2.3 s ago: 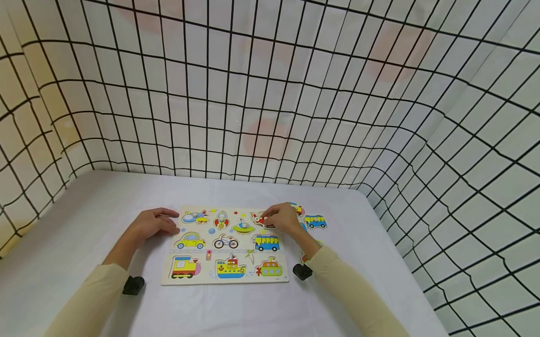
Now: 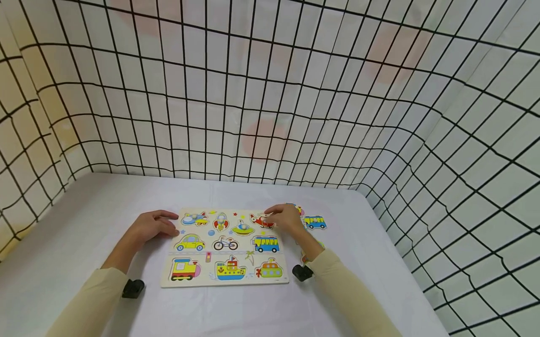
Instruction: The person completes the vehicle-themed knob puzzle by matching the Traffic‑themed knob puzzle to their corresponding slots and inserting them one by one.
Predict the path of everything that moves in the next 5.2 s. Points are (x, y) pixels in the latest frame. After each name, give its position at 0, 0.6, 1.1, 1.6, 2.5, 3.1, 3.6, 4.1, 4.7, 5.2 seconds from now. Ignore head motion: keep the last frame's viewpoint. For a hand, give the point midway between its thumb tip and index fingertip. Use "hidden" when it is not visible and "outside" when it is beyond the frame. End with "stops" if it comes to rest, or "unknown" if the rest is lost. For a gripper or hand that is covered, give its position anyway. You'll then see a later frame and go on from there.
yellow car puzzle piece: (318, 248) (318, 248) (318, 248) (318, 248) (317, 249) (316, 246) (300, 235) (266, 233) (228, 240) (208, 243)
right hand: (269, 216) (294, 219) (316, 226) (322, 237) (321, 245) (321, 241) (303, 230) (270, 231) (232, 237) (213, 240)

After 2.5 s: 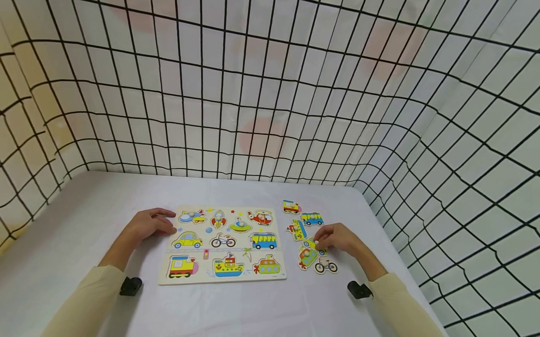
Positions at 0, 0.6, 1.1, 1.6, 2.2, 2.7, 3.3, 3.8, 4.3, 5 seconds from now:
yellow car puzzle piece: (314, 245) (313, 242) (297, 231) (263, 230) (226, 238) (206, 240) (191, 243) (187, 242) stops
right hand: (319, 242) (318, 237) (300, 227) (267, 228) (230, 235) (210, 238) (195, 240) (191, 240) stops

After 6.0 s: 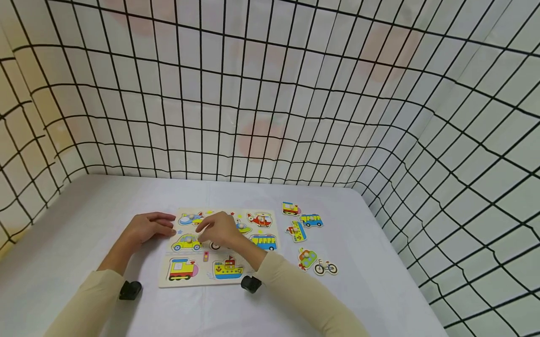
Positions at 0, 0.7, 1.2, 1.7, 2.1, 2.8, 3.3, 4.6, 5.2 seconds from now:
bicycle puzzle piece: (325, 267) (325, 267) (325, 267) (325, 267) (325, 267) (326, 267) (326, 267) (309, 248) (269, 236)
right hand: (202, 235) (244, 223) (273, 221) (302, 228) (320, 244) (326, 263) (326, 265) (310, 246) (270, 235)

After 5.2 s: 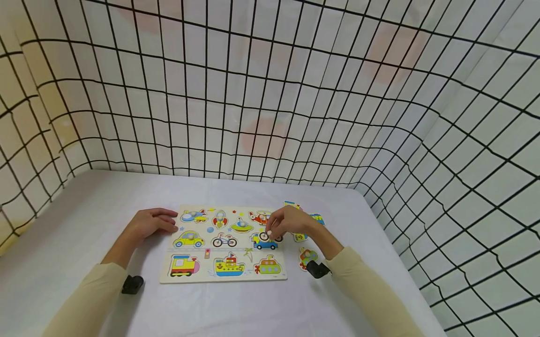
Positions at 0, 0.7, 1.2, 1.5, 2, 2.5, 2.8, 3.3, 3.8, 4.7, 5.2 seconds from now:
bicycle puzzle piece: (271, 235) (236, 237) (225, 239) stops
right hand: (272, 234) (238, 237) (228, 238) (227, 240) (226, 241) (226, 241) (229, 237) (249, 225) (273, 216) (315, 211) (318, 216)

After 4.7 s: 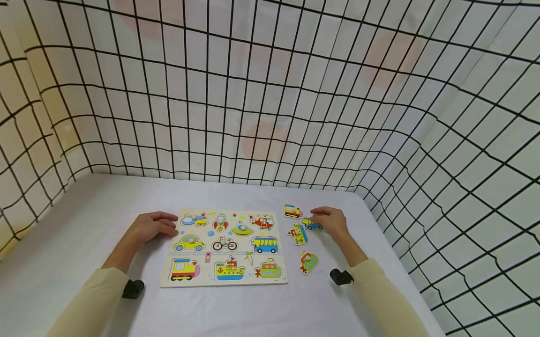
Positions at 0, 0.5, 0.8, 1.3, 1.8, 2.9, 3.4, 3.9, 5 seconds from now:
blue and yellow bus puzzle piece: (312, 224) (312, 223) (312, 223) (312, 223) (312, 223) (312, 223) (312, 223) (313, 222) (285, 229)
right hand: (315, 213) (318, 219) (318, 221) (317, 221) (318, 221) (317, 221) (317, 221) (319, 219) (289, 228)

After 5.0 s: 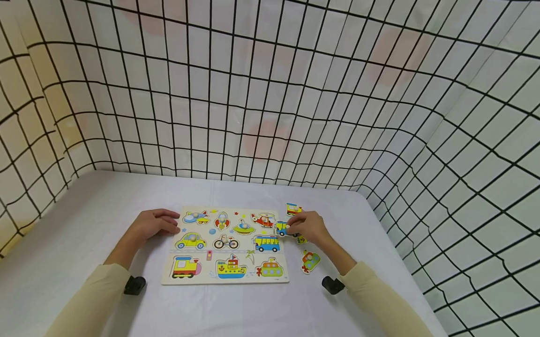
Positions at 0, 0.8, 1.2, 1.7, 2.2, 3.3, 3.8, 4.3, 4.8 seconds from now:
blue and yellow bus puzzle piece: (287, 228) (268, 242) stops
right hand: (291, 227) (272, 241) (269, 242) (270, 241) (270, 242) (278, 225) (292, 209) (298, 207) (298, 208)

